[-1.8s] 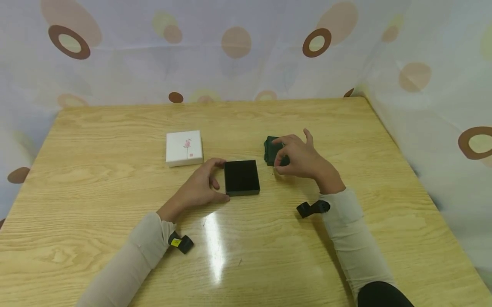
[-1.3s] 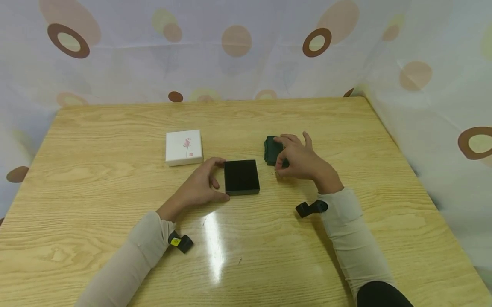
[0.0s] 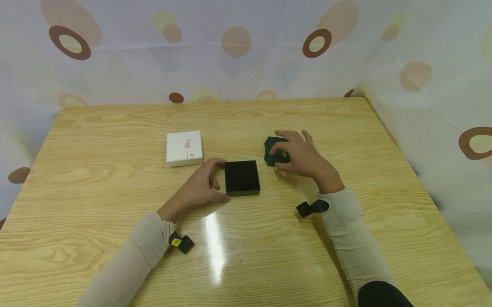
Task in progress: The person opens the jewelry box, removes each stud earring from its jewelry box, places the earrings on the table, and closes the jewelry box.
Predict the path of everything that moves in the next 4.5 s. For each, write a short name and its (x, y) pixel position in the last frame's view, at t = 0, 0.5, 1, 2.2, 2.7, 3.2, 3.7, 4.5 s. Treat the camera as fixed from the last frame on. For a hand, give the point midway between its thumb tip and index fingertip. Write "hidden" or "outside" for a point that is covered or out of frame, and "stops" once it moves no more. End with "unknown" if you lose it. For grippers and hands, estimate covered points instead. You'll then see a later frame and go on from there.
dark green jewelry box lid with gold lettering: (277, 151) (277, 151) (279, 152) (276, 148) (272, 148) (262, 153) (251, 163) (242, 171)
dark green jewelry box base with black insert: (242, 177) (242, 178) (243, 178) (243, 177) (243, 178) (243, 178) (239, 182) (237, 192)
right hand: (278, 161) (280, 151) (280, 153) (277, 149) (271, 149) (263, 155) (252, 165) (243, 173)

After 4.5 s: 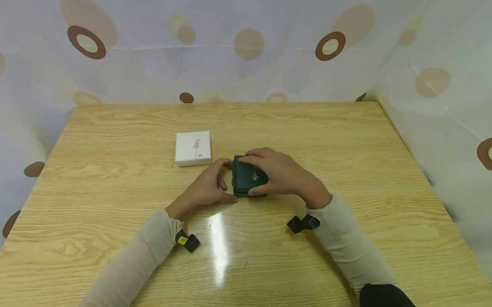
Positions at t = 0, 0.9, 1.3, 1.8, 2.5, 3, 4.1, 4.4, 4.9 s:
right hand: (250, 175) (247, 179) (246, 179) (246, 181) (246, 182) (251, 180) (255, 181) (255, 181) (260, 174)

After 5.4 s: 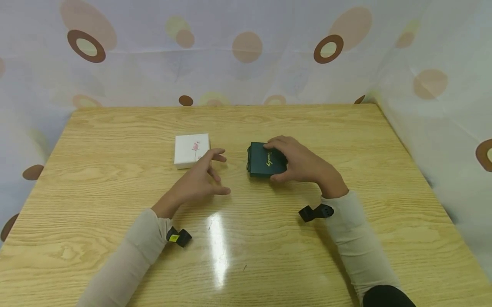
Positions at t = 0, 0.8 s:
dark green jewelry box lid with gold lettering: (266, 159) (290, 147)
left hand: (234, 169) (195, 147)
right hand: (273, 162) (293, 150)

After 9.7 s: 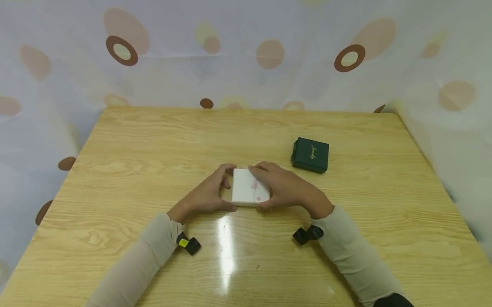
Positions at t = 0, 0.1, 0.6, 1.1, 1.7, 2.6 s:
white jewelry box lid with pink flower: (251, 186) (251, 186) (251, 186) (251, 185) (254, 172) (261, 145)
white jewelry box base with black insert: hidden hidden hidden (250, 203) (251, 196) (251, 188)
right hand: (258, 184) (258, 184) (257, 184) (259, 183) (262, 171) (266, 146)

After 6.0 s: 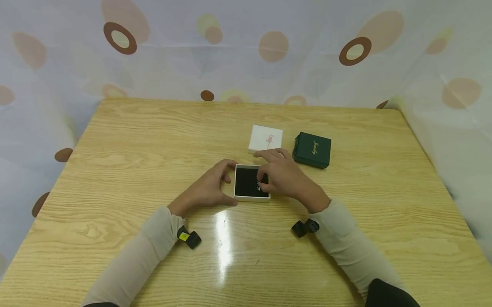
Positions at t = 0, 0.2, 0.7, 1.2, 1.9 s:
silver star stud earring: (258, 182) (258, 182) (259, 182) (258, 181) (265, 171)
right hand: (265, 182) (265, 182) (265, 182) (265, 180) (271, 173)

